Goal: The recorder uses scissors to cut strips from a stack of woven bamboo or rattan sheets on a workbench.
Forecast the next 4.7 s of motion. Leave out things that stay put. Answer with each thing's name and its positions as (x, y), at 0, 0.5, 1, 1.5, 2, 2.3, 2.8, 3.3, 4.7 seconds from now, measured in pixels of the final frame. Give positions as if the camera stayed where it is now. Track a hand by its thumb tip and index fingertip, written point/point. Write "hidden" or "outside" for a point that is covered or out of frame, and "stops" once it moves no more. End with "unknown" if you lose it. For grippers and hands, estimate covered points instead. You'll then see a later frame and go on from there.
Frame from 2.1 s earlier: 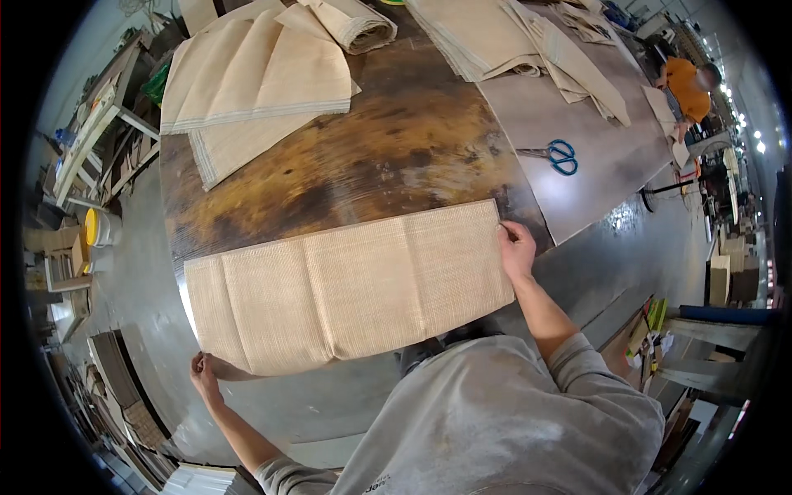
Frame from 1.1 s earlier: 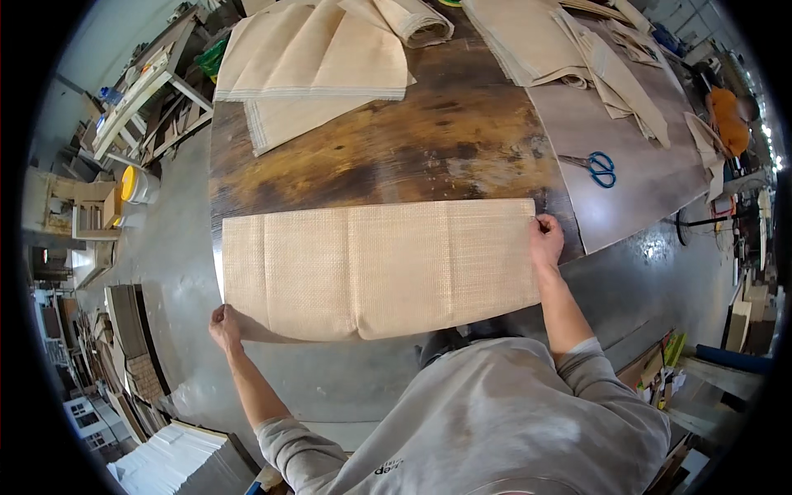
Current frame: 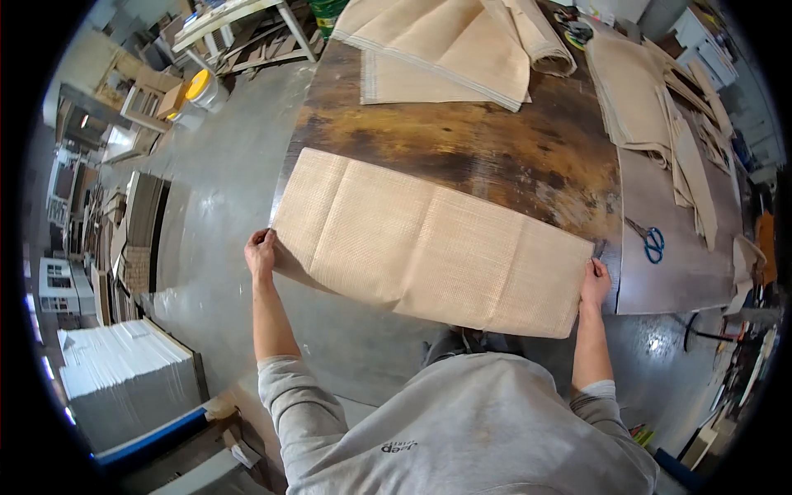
beige woven rattan sheet: (428, 247) (415, 244) (428, 252) (456, 265) (471, 275) (474, 277) (476, 280) hidden (482, 285)
blue-handled scissors: (646, 236) (646, 236) (646, 236) (646, 236) (645, 235) (643, 238) (634, 291) (591, 337) (580, 333)
left hand: (269, 230)/(268, 229) (453, 272)/(424, 244) (447, 270)/(422, 240) (523, 314)/(496, 300) (539, 322)/(502, 296) stops
right hand: (589, 261)/(591, 257) (591, 260)/(593, 257) (528, 276)/(529, 246) (518, 279)/(515, 243) (644, 249)/(645, 234) (651, 254)/(650, 235) (631, 309)/(623, 282) (592, 346)/(581, 326) (581, 342)/(572, 319)

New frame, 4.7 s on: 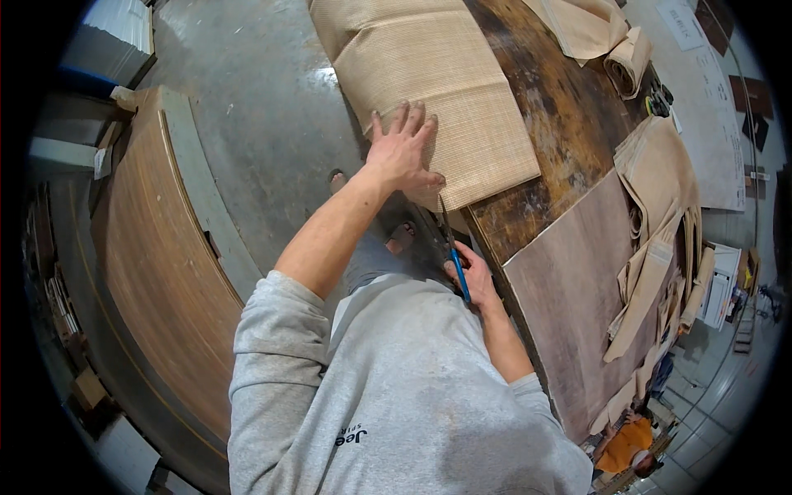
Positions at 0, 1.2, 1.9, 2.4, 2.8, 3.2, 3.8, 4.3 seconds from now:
beige woven rattan sheet: (422, 87) (407, 78) (412, 80) stops
blue-handled scissors: (453, 247) (463, 249) (459, 243) (456, 245) (456, 243) (455, 242) (456, 240) (456, 231)
left hand: (436, 181)/(431, 117) (430, 193)/(427, 188) (434, 198)/(435, 196) (435, 202)/(435, 196) (436, 202)/(436, 199) (437, 202)/(439, 199) (439, 205)/(442, 205) (438, 204)/(441, 206)
right hand: (443, 263)/(453, 241) (461, 266)/(456, 250) (453, 264)/(454, 244) (448, 265)/(450, 244) (447, 261)/(449, 240) (445, 261)/(448, 239) (444, 256)/(448, 235) (445, 248)/(449, 230)

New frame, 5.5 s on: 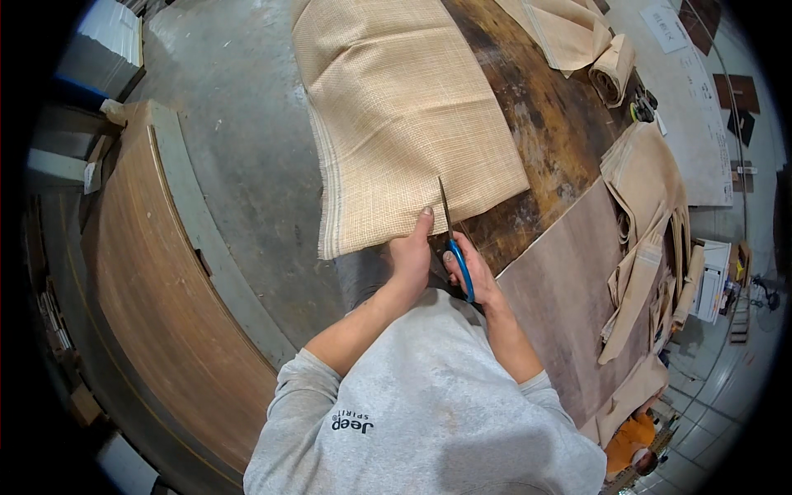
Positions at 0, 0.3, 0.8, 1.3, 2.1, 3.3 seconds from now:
blue-handled scissors: (452, 238) (453, 236) (454, 229) (456, 220) (455, 210) (450, 192)
right hand: (441, 256)/(445, 238) (443, 254)/(449, 237) (446, 244)/(451, 230) (448, 237)/(451, 220) (451, 226)/(447, 222) (447, 208)/(443, 205)

